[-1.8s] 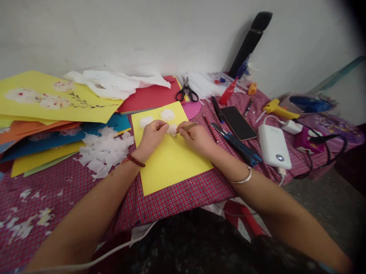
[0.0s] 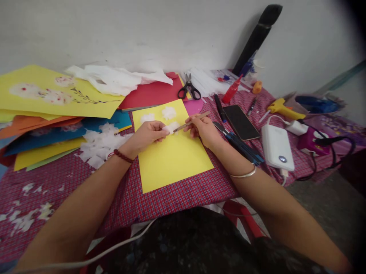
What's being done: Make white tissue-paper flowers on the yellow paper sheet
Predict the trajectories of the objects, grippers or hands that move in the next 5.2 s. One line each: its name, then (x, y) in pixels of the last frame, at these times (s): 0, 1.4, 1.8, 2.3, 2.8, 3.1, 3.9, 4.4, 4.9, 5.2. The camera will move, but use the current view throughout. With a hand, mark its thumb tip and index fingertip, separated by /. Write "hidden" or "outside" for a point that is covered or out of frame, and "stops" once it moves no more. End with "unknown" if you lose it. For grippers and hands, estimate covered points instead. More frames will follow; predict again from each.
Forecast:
wooden paintbrush: (192, 122) (191, 120) (192, 121) (180, 135) (203, 115) (197, 120) (195, 121) stops
small white tissue piece: hidden hidden hidden hidden hidden hidden (127, 140) (154, 129) (164, 136) (168, 135)
left hand: (170, 133)/(167, 134) (168, 136)/(167, 136) (169, 132)/(170, 132) (166, 128)/(166, 130) (165, 128)/(165, 131) (173, 141)/(166, 149) (123, 138)/(123, 139) (160, 124)/(155, 124) (164, 138)/(163, 133) (167, 138)/(164, 136)
right hand: (189, 117)/(187, 122) (191, 110)/(187, 120) (186, 116)/(187, 123) (178, 135)/(176, 138) (200, 107)/(195, 117) (194, 113)/(192, 120) (190, 114)/(189, 123) (192, 112)/(190, 121) (188, 117)/(187, 123) (188, 113)/(189, 120)

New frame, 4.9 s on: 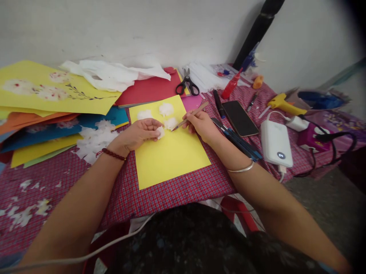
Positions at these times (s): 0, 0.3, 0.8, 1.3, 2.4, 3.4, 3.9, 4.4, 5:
wooden paintbrush: (190, 117) (191, 115) (198, 111) (185, 121) (191, 118) (191, 117) (188, 119) (195, 113) (180, 132)
small white tissue piece: (161, 132) (164, 131) (171, 127) (171, 125) (169, 126) hidden hidden hidden hidden
small white tissue piece: hidden hidden hidden hidden hidden (130, 121) (161, 133) (171, 127) (169, 125)
left hand: (160, 134)/(160, 129) (163, 134)/(161, 133) (169, 131)/(168, 128) (166, 129)/(167, 128) (115, 144)/(114, 133) (130, 117)/(127, 117) (159, 133)/(156, 130) (168, 130)/(168, 128) (164, 124)/(164, 128)
right hand: (185, 113)/(184, 119) (184, 109)/(186, 116) (192, 102)/(191, 113) (179, 119)/(177, 124) (187, 111)/(185, 119) (185, 110)/(186, 119) (180, 113)/(182, 119) (188, 107)/(187, 115) (173, 132)/(172, 135)

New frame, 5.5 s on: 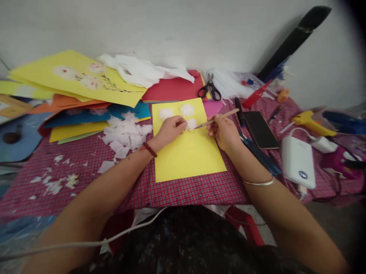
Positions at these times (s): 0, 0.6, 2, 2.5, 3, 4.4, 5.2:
wooden paintbrush: (216, 119) (213, 121) (219, 116) (221, 116) (214, 117) (223, 113) (212, 120)
small white tissue piece: hidden hidden (203, 140) (203, 140) (187, 118) (195, 129) (190, 124)
left hand: (185, 126)/(186, 128) (147, 131)/(144, 125) (184, 136)/(179, 140) (195, 131)/(194, 133) (181, 118)/(177, 115) (188, 129)/(188, 130) (184, 123)/(185, 123)
right hand: (213, 112)/(210, 120) (208, 116)/(204, 123) (213, 108)/(209, 119) (212, 108)/(212, 118) (203, 115)/(205, 120) (214, 110)/(213, 116) (206, 118)/(203, 120)

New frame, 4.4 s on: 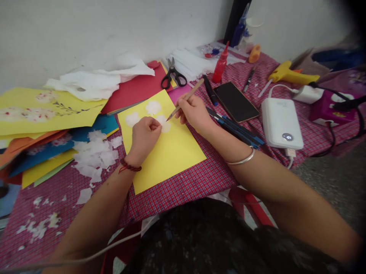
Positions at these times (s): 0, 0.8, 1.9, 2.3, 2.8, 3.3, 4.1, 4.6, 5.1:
wooden paintbrush: (185, 100) (178, 110) (178, 110) (182, 107) (180, 106) (181, 106) (178, 110) (184, 105) (186, 104)
small white tissue piece: hidden hidden (113, 143) (150, 128) (158, 139) (163, 126) (158, 124) hidden hidden
left hand: (159, 128)/(158, 129) (153, 124)/(153, 124) (113, 140)/(113, 144) (147, 126)/(145, 125) (159, 138)/(158, 138) (159, 127)/(161, 127) (130, 121)/(133, 122) (121, 140)/(123, 145) (150, 129)/(145, 128)
right hand: (175, 100)/(175, 106) (171, 111)/(169, 114) (174, 106)/(171, 113) (176, 107)/(175, 113) (172, 106)/(172, 111) (173, 104)/(173, 112) (169, 111)/(170, 117) (176, 102)/(175, 110) (180, 102)/(179, 110)

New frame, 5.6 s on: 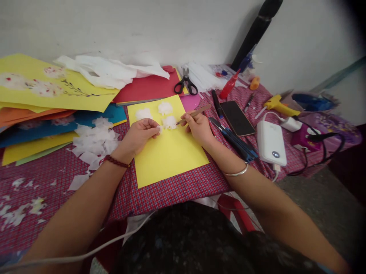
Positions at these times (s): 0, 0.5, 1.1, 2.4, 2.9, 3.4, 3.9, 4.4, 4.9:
wooden paintbrush: (193, 114) (199, 113) (190, 117) (181, 129) (194, 114) (194, 114) (195, 115) (188, 118) (189, 117)
small white tissue piece: (160, 130) (160, 129) (167, 131) (167, 124) hidden hidden hidden hidden hidden
small white tissue piece: hidden hidden hidden hidden hidden (82, 151) (117, 136) (163, 122) (169, 128)
left hand: (161, 131)/(158, 128) (159, 130)/(156, 128) (165, 133)/(164, 133) (144, 119)/(143, 118) (114, 155)/(112, 157) (96, 144)/(99, 146) (120, 132)/(120, 133) (161, 123)/(158, 120) (165, 131)/(165, 131)
right hand: (183, 113)/(183, 118) (193, 108)/(190, 115) (180, 113)/(179, 119) (175, 127)/(173, 130) (187, 114)/(185, 118) (185, 112)/(184, 119) (184, 110)/(184, 118) (179, 117)/(178, 122) (179, 114)/(179, 118)

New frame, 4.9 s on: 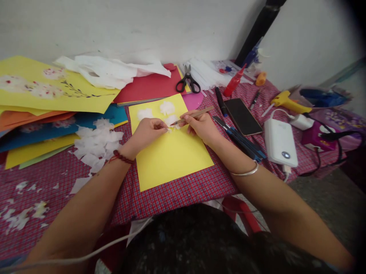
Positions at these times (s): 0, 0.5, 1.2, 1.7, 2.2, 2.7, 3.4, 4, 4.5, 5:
wooden paintbrush: (192, 116) (190, 119) (179, 129) (195, 116) (198, 113) (195, 112) (200, 109) (196, 114) (204, 110) (200, 113)
small white tissue piece: hidden hidden hidden (114, 150) (150, 117) (171, 127) (178, 127) (174, 123) hidden hidden
left hand: (167, 131)/(167, 132) (166, 131)/(168, 125) (129, 116)/(129, 113) (108, 158)/(114, 150) (151, 126)/(150, 126) (166, 128)/(162, 129) (176, 130)/(173, 132) (170, 123)/(165, 124) (145, 106)/(140, 112) (117, 161)/(124, 154)
right hand: (181, 113)/(181, 118) (179, 116)/(180, 123) (177, 129)/(173, 131) (185, 115)/(184, 121) (187, 112)/(186, 120) (186, 110)/(186, 117) (191, 107)/(191, 114) (184, 111)/(186, 118) (196, 109)/(193, 114) (192, 107)/(192, 116)

